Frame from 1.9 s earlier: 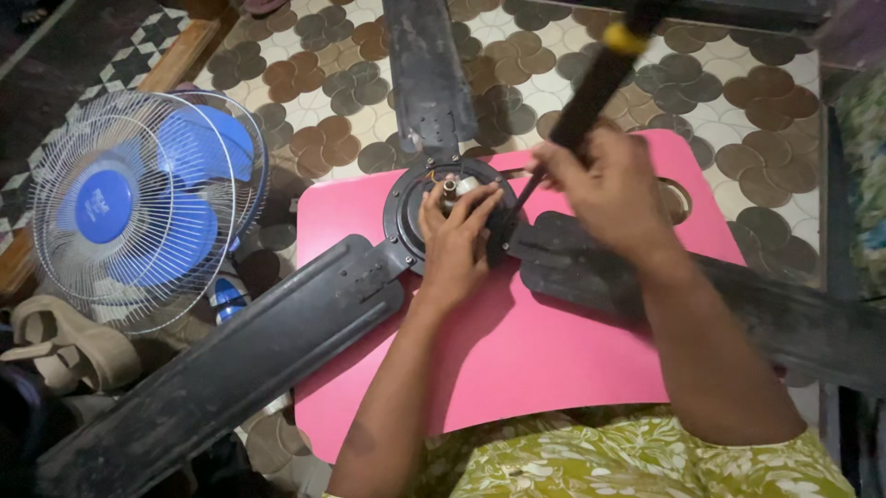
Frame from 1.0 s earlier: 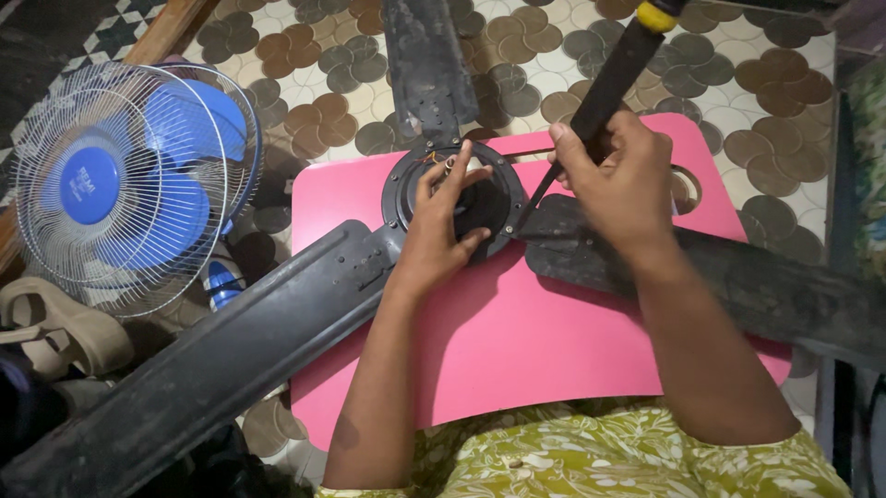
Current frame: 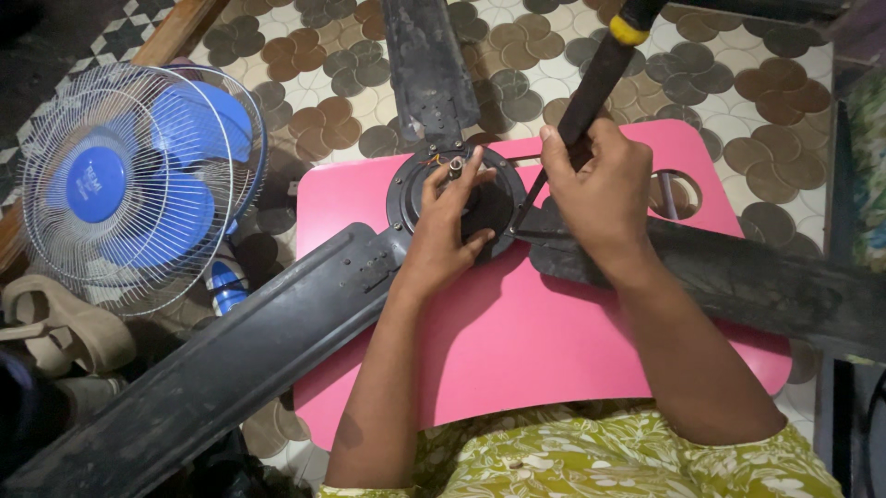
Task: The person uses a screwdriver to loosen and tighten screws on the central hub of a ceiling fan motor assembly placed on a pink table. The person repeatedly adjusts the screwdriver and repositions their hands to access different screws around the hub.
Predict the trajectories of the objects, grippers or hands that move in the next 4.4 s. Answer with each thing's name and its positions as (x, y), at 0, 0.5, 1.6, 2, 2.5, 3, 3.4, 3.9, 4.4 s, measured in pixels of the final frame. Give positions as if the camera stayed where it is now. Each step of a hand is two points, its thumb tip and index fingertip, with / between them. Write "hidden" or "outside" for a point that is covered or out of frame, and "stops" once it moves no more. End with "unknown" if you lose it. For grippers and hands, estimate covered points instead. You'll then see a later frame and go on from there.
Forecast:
black and yellow handled file tool: (598, 83) (559, 92) (550, 114) (529, 101) (530, 107) (551, 76) outside (514, 75) (595, 98)
left hand: (491, 244)/(477, 147) (489, 242)/(494, 163) (514, 223)/(507, 205) (517, 221)/(502, 205) (505, 222)/(512, 201) (507, 221)/(506, 211) (512, 224)/(510, 212) (513, 228)/(508, 213) (488, 223)/(511, 197)
right hand: (545, 131)/(563, 135) (519, 149)/(538, 145) (519, 195)/(518, 184) (517, 192)/(507, 181) (513, 197)/(510, 181) (470, 73)/outside outside outside outside

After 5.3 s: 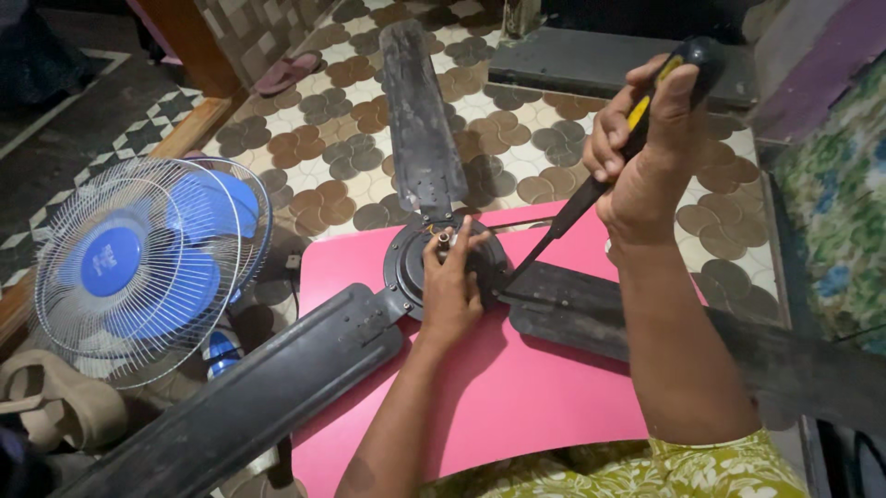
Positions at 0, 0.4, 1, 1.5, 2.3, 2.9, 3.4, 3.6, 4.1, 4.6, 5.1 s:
black and yellow handled file tool: (604, 177) (584, 173) (556, 172) (529, 165) (520, 166) (521, 167) (522, 139) (530, 153) (526, 179) (553, 194) (543, 215)
left hand: (466, 280)/(468, 217) (467, 281)/(460, 214) (469, 281)/(460, 214) (469, 281)/(460, 216) (469, 281)/(460, 215) (470, 283)/(493, 247) (503, 281)/(498, 268) (502, 279)/(497, 266) (496, 284)/(497, 274) (479, 278)/(496, 249) (500, 289)/(506, 274)
right hand: (700, 79)/(638, 90) (660, 80)/(604, 91) (599, 81)/(553, 93) (543, 100)/(503, 107) (526, 108)/(492, 113) (526, 101)/(493, 107) (495, 147)/(497, 137) (496, 237)/(496, 229) (501, 71)/(513, 58) (585, 49)/(551, 107) (571, 106)/(562, 163)

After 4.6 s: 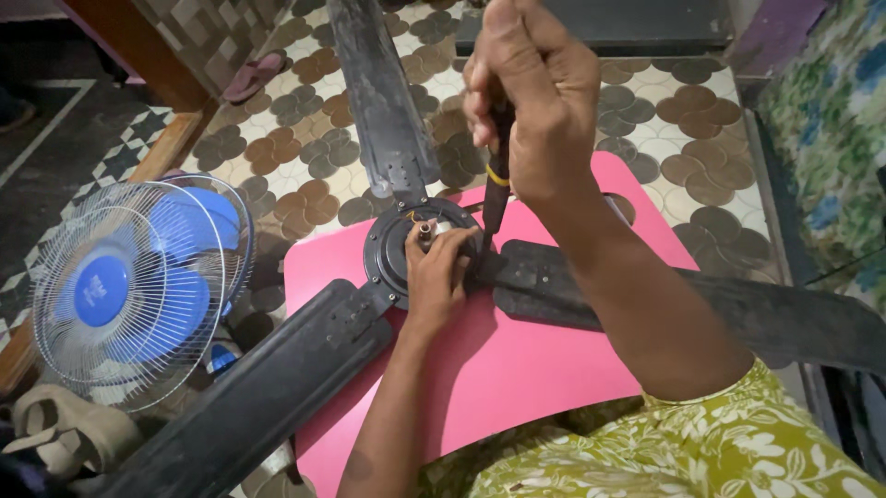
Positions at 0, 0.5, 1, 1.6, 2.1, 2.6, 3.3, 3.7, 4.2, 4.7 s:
black and yellow handled file tool: (498, 169) (482, 192) (500, 163) (498, 173) (510, 160) (486, 150) (473, 158) (490, 165) (567, 136) (538, 140)
left hand: (462, 262)/(473, 232) (483, 270)/(487, 255) (482, 263)/(480, 252) (487, 270)/(484, 256) (487, 270)/(482, 257) (484, 270)/(483, 261) (490, 270)/(481, 257) (484, 266)/(480, 253) (446, 262)/(468, 228) (433, 263)/(423, 204)
right hand: (502, 14)/(483, 80) (488, 76)/(497, 136) outside/(495, 49) (528, 16)/(524, 79) (554, 15)/(508, 60) (496, 50)/(474, 145) (445, 84)/(452, 124) (521, 81)/(486, 122) (521, 193)/(522, 194) (498, 198)/(501, 199)

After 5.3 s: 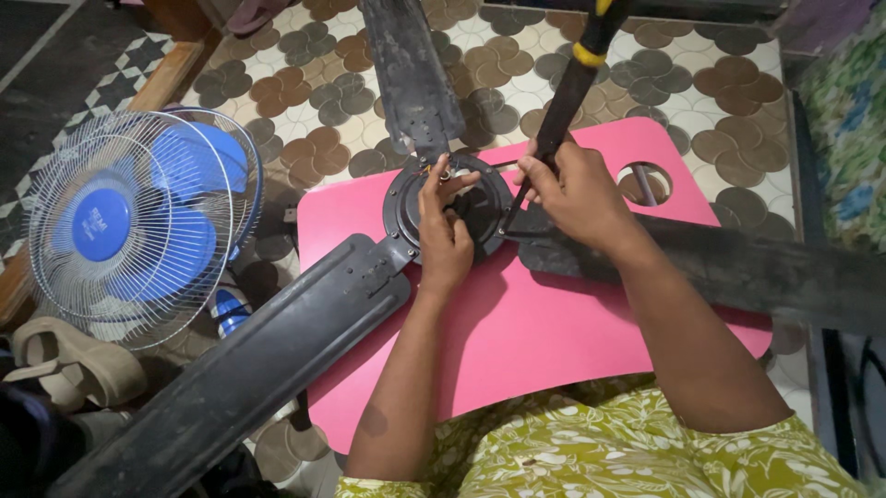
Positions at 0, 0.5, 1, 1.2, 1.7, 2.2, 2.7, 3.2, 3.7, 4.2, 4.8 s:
black and yellow handled file tool: (570, 94) (539, 98) (521, 119) (509, 124) (527, 46) (545, 88) (539, 107) (552, 107) (544, 105) (532, 120) (520, 78)
left hand: (450, 223)/(443, 158) (471, 220)/(480, 176) (505, 227)/(499, 208) (507, 228)/(500, 212) (504, 229)/(501, 214) (505, 231)/(503, 215) (513, 231)/(506, 217) (509, 233)/(500, 215) (511, 233)/(498, 214) (498, 222)/(500, 214) (503, 225)/(501, 213)
right hand: (524, 158)/(527, 157) (506, 170)/(514, 166) (496, 192)/(503, 188) (487, 166)/(493, 128) (499, 35)/outside outside outside/(561, 10) outside/(607, 5) outside outside/(564, 15) (529, 2)/(507, 47)

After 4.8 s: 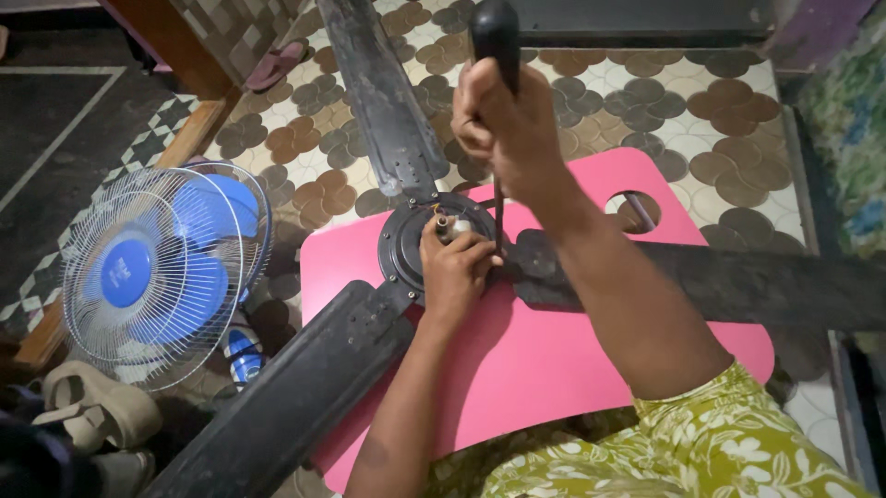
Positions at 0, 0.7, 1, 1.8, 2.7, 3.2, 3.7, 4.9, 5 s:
black and yellow handled file tool: (497, 125) (555, 129) (641, 149) (519, 310) (531, 352) stops
thin metal rod: hidden hidden hidden hidden hidden hidden hidden (695, 356) (656, 334)
left hand: (497, 256)/(494, 245) (495, 255)/(495, 245) (431, 245)/(433, 227) (335, 253)/(333, 226) (666, 361)/(693, 338) (781, 451)/(816, 441) (767, 432)/(798, 424) (672, 347)/(679, 337) (629, 331)/(634, 323)
right hand: (484, 71)/(475, 103) (513, 217)/(512, 223) (572, 212)/(570, 216) (576, 341)/(577, 321) (687, 389)/(690, 373) (733, 458)/(736, 448) (751, 462)/(754, 440) (718, 375)/(711, 361) (679, 356)/(675, 341)

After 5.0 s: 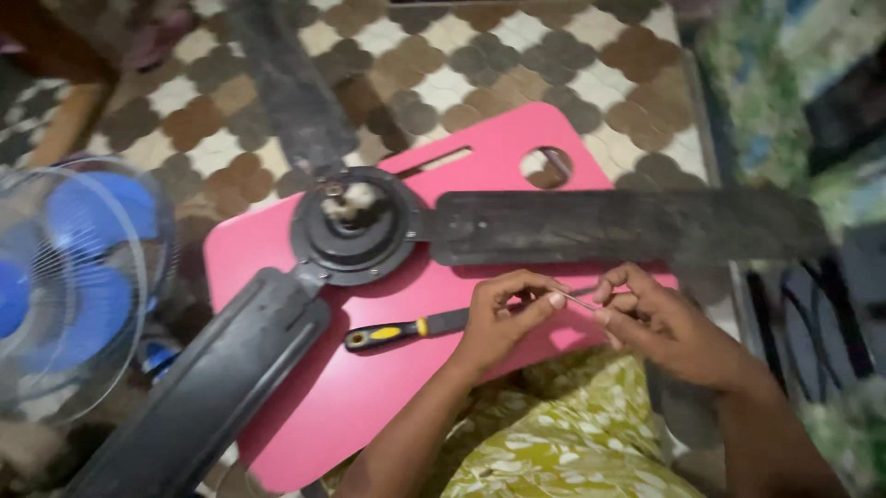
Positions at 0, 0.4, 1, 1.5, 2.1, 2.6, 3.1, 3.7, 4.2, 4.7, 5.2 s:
thin metal rod: (580, 302) (444, 222) (431, 214) (428, 207) (419, 242) (429, 203) (420, 210) (405, 231) (409, 241) (413, 235) (422, 239)
black three-blade ceiling fan: (356, 227) (356, 227) (365, 242) (365, 245) (351, 244) (365, 244) (362, 243) (367, 247) stops
left hand: (555, 302)/(559, 293) (401, 227)/(410, 224) (374, 255)/(357, 256) (379, 253)/(365, 250) (401, 244)/(370, 205) (348, 243)/(315, 200) (363, 232)/(339, 203) (367, 236)/(353, 214) (372, 234)/(333, 193) (426, 250)/(421, 245) (428, 252)/(421, 249)
right hand: (603, 320)/(598, 306) (481, 230)/(473, 217) (432, 212)/(432, 208) (434, 197)/(449, 197) (431, 237)/(426, 226) (424, 219)/(424, 161) (418, 224)/(409, 178) (425, 230)/(402, 219) (403, 241)/(415, 219) (410, 236)/(418, 219) (427, 236)/(425, 231)

